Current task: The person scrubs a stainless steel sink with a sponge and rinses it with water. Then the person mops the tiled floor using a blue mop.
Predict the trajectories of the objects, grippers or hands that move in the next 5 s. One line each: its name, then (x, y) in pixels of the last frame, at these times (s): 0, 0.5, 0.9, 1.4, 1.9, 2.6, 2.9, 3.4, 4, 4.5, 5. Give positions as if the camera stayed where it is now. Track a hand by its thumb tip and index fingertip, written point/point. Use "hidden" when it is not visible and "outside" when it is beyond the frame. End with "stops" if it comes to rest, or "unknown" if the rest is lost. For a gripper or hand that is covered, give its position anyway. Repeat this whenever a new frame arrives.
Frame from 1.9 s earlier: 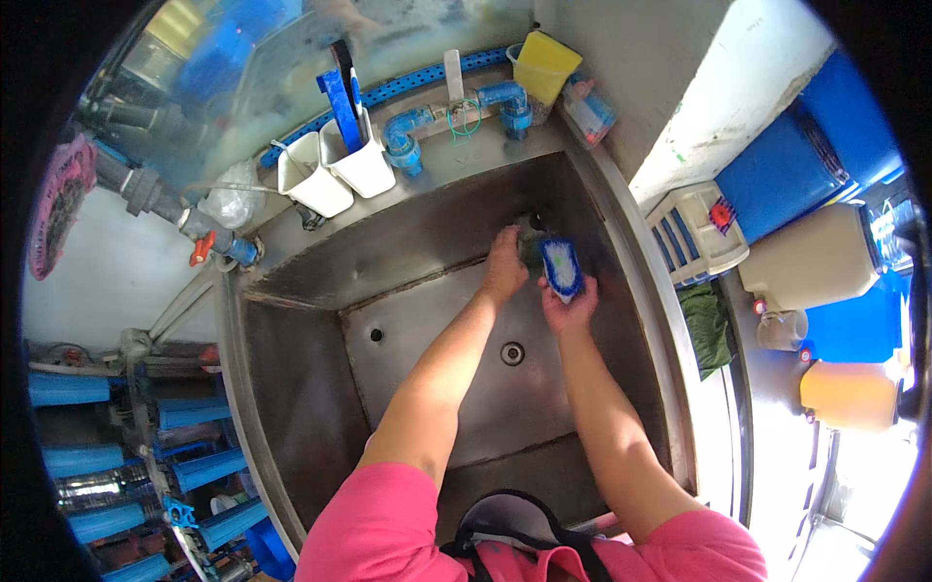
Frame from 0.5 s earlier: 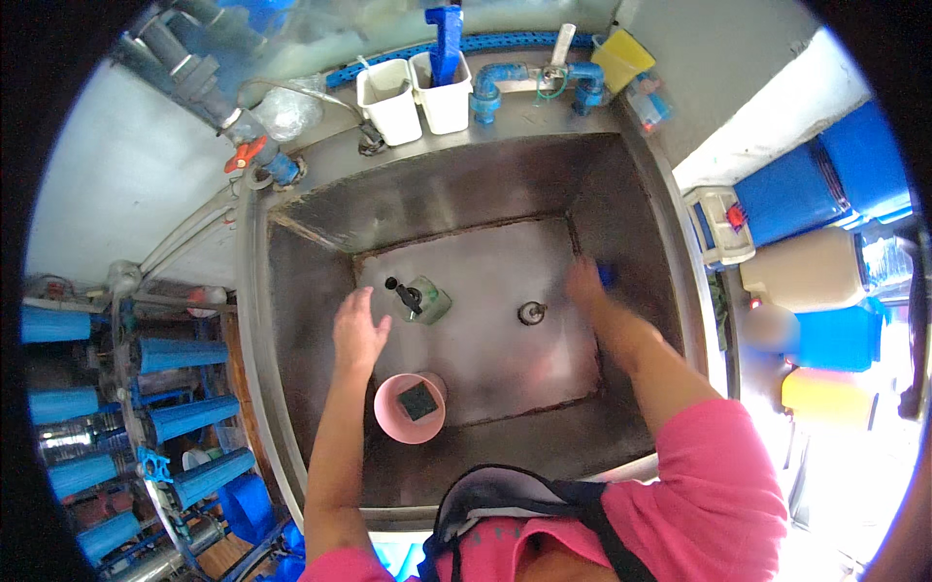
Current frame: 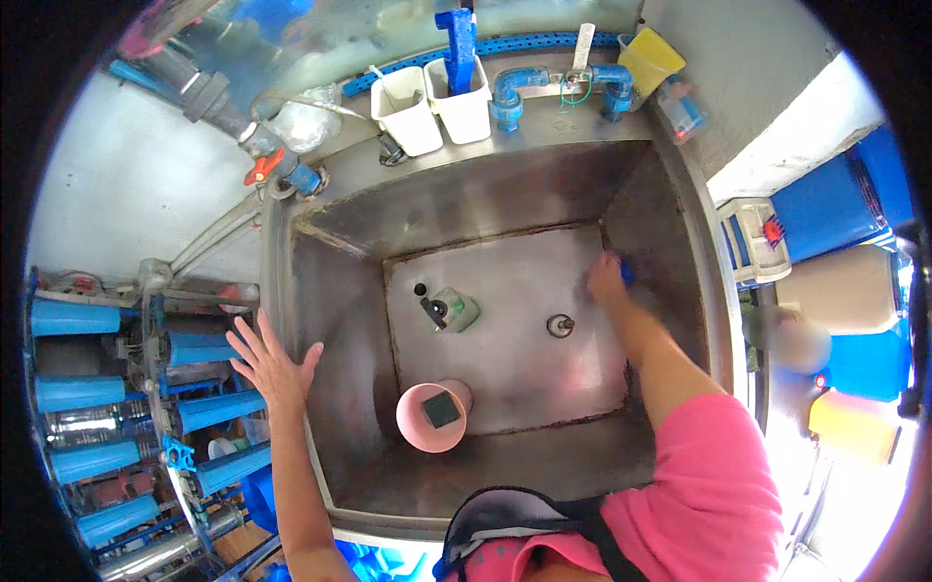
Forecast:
blue and white scrub brush: (625, 271) (620, 275) (652, 276) hidden hidden (642, 327) (605, 353) (587, 261) (549, 245) (566, 355) (563, 363)
left hand: (316, 346)/(258, 311) (331, 373)/(278, 314) (331, 360)/(278, 313) (331, 358)/(279, 311) (330, 354)/(283, 309) (291, 170)/(254, 171) (291, 187)/(301, 184) (433, 313)/(468, 304) (454, 322)/(485, 325) (320, 264)/(359, 259) (238, 216)/(290, 221)
right hand: (595, 280)/(598, 272) (592, 273)/(595, 263) (623, 290)/(622, 278) (643, 278)/(640, 264) (684, 327)/(669, 312) (610, 334)/(615, 327) (592, 350)/(604, 345) (587, 271)/(589, 255) (546, 246)/(553, 241) (560, 365)/(573, 357) (576, 372)/(571, 358)

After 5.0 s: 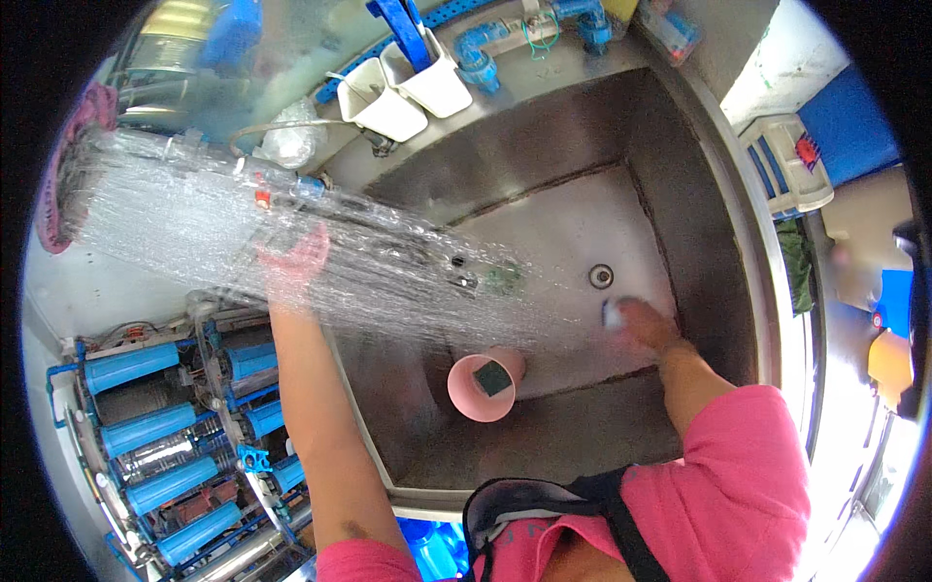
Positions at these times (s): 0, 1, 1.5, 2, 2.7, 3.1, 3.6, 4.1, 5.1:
blue and white scrub brush: (613, 314) (508, 132) (608, 145) (608, 167) (502, 168) (561, 111) (578, 166) (692, 251) (670, 166)
left hand: (258, 239)/(310, 229) (281, 194)/(267, 206) (318, 343)/(269, 339) (316, 346)/(271, 355) (319, 345)/(281, 361) (322, 340)/(283, 359) stops
right hand: (627, 322)/(620, 308) (533, 115)/(526, 124) (620, 135)/(622, 149) (617, 166)/(609, 165) (529, 166)/(505, 174) (551, 107)/(590, 128) (575, 159)/(601, 145) (659, 258)/(663, 252) (646, 192)/(646, 186)

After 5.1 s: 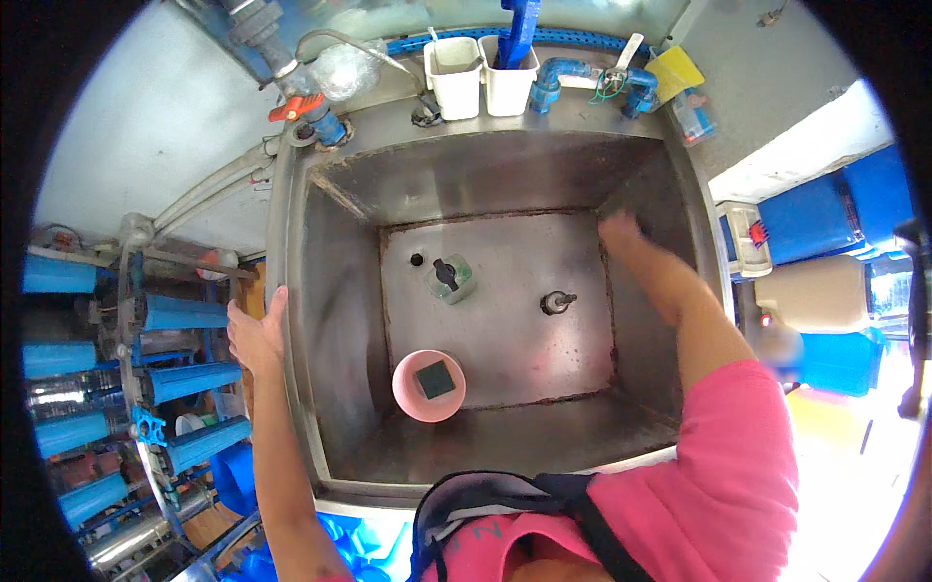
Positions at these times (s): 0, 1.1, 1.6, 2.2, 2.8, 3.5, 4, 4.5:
blue and white scrub brush: (635, 224) (649, 254) (505, 415) (585, 424) (617, 442) (647, 425) (558, 431) (568, 340)
pink cup with green sponge: (430, 384) (430, 384) (430, 384) (430, 384) (429, 378) (587, 375) (579, 369) (449, 378)
left hand: (284, 291)/(230, 303) (285, 287)/(232, 298) (285, 289)/(231, 299) (292, 293)/(269, 272) (406, 376)/(407, 360) (564, 372)/(571, 362) (554, 377)/(562, 358) (415, 379)/(422, 371)
right hand: (608, 241)/(609, 236) (622, 270)/(616, 253) (514, 416)/(505, 392) (589, 432)/(561, 404) (622, 455)/(590, 419) (646, 435)/(626, 399) (573, 440)/(553, 407) (574, 339)/(580, 340)

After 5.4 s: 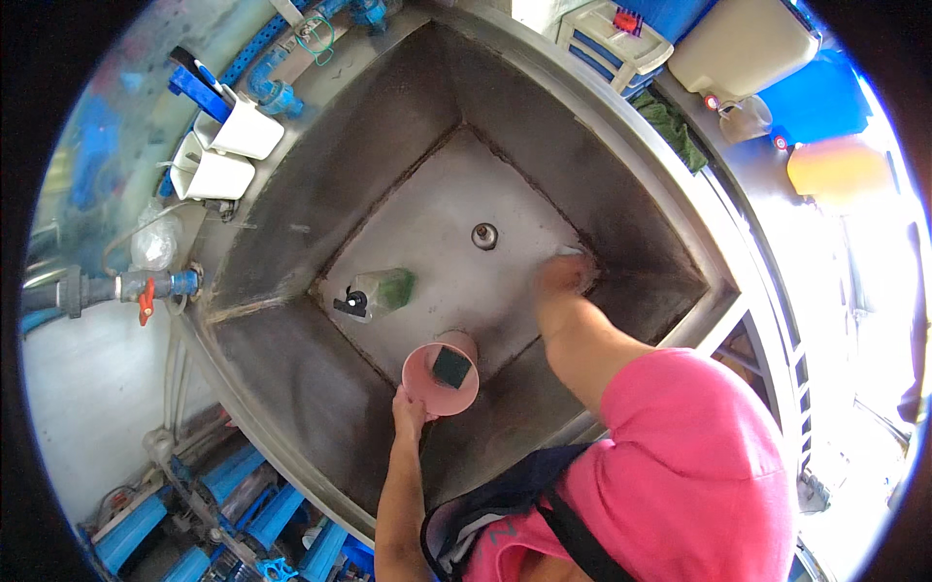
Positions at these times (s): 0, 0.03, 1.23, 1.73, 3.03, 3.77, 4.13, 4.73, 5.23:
blue and white scrub brush: (571, 258) (559, 247) (466, 307) (456, 372) (441, 421) (367, 432) (292, 361) (373, 347) (213, 329)
pink cup with green sponge: (441, 377) (440, 371) (575, 264) stops
left hand: (418, 397)/(420, 379) (418, 396)/(421, 377) (580, 331)/(566, 307) (363, 501)/(334, 492) (339, 507)/(315, 502) (334, 510)/(310, 505) (339, 504)/(309, 502) stops
right hand: (551, 249)/(559, 244) (551, 246)/(560, 240) (486, 311)/(458, 293) (467, 365)/(451, 380) (432, 426)/(428, 411) (345, 424)/(352, 421) (293, 370)/(293, 351) (344, 330)/(354, 322) (226, 341)/(206, 312)

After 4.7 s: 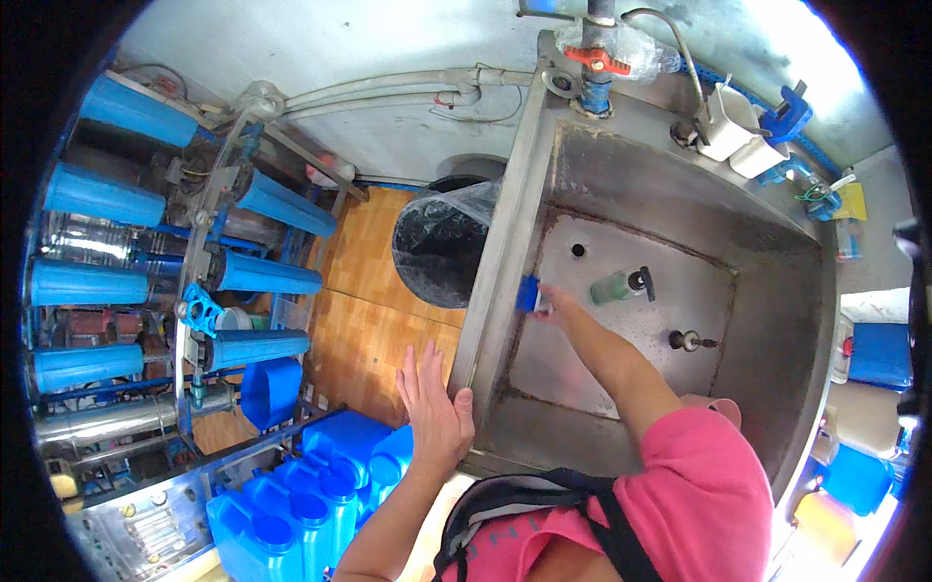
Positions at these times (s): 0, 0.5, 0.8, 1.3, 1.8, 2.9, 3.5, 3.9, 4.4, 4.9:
blue and white scrub brush: (533, 297) (559, 143) (551, 180) (514, 312) (573, 470) (568, 404) (528, 309) (558, 192) (528, 293) (521, 374)
left hand: (469, 387)/(438, 351) (459, 384)/(428, 353) (448, 383)/(421, 350) (400, 364)/(409, 339) (406, 356)/(414, 332) (425, 361)/(417, 340) (458, 376)/(431, 348) stops
right hand: (538, 263)/(542, 265) (551, 163)/(575, 130) (551, 203)/(570, 162) (529, 347)/(529, 297) (583, 479)/(545, 450) (563, 397)/(562, 393) (535, 294)/(535, 309) (562, 189)/(562, 201) (537, 283)/(533, 292) (536, 377)/(524, 361)

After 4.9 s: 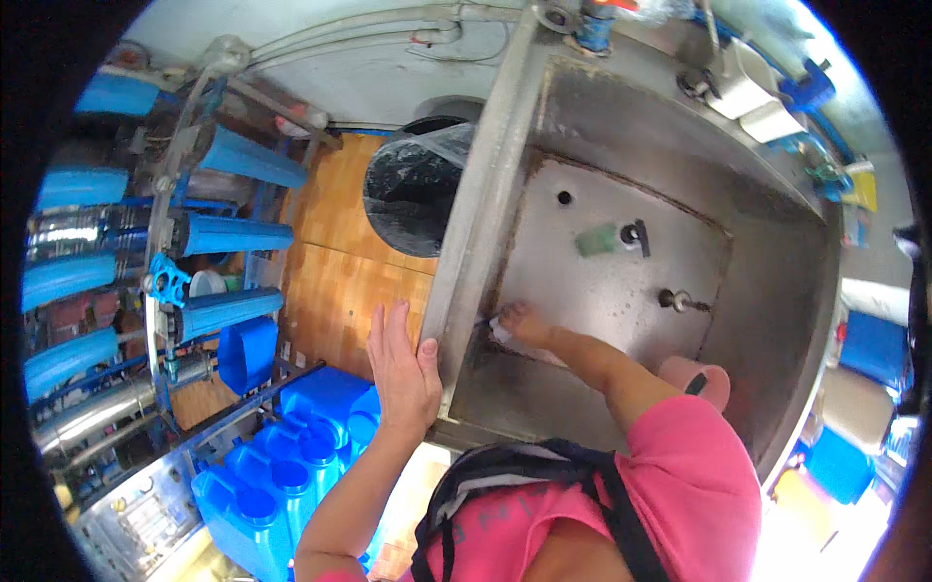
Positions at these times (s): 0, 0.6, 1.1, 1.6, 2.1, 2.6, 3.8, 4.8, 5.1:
blue and white scrub brush: (501, 327) (500, 313) (520, 281) hidden hidden hidden hidden hidden (575, 165)
right hand: (517, 330)/(504, 314) (508, 322)/(510, 310) (525, 287)/(522, 274) (542, 186)/(550, 171) (536, 261)/(530, 237) (524, 274)/(532, 253) (533, 244)/(534, 222) (520, 315)/(514, 299) (565, 179)/(577, 171)

